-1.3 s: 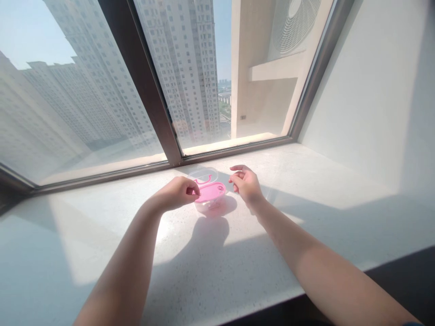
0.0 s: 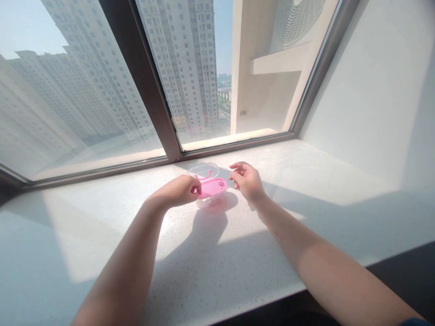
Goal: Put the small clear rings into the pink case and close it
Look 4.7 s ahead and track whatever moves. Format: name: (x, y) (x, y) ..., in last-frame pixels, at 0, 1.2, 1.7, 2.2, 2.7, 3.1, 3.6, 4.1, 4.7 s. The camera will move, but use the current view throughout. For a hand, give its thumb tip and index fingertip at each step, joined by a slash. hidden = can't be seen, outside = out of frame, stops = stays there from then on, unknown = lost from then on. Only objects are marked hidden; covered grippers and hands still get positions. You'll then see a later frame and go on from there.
left hand: (195, 195)/(195, 200) (196, 186)/(183, 165) (204, 204)/(184, 167) (207, 202)/(190, 169) (208, 202)/(209, 187) (202, 193)/(208, 186) (209, 200)/(212, 186) (213, 202)/(212, 186) (213, 202)/(211, 186)
right hand: (231, 174)/(231, 169) (221, 200)/(224, 163) (221, 200)/(225, 162) (223, 197)/(220, 162) (222, 196)/(212, 179) (220, 190)/(212, 180) (214, 204)/(207, 183) (215, 201)/(206, 184) (217, 199)/(207, 183)

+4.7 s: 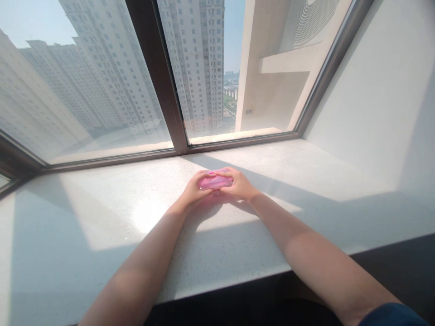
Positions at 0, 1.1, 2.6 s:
left hand: (218, 190)/(217, 176) (216, 191)/(217, 176) (175, 167)/(181, 175)
right hand: (222, 188)/(213, 173) (222, 189)/(214, 170) (240, 160)/(234, 164)

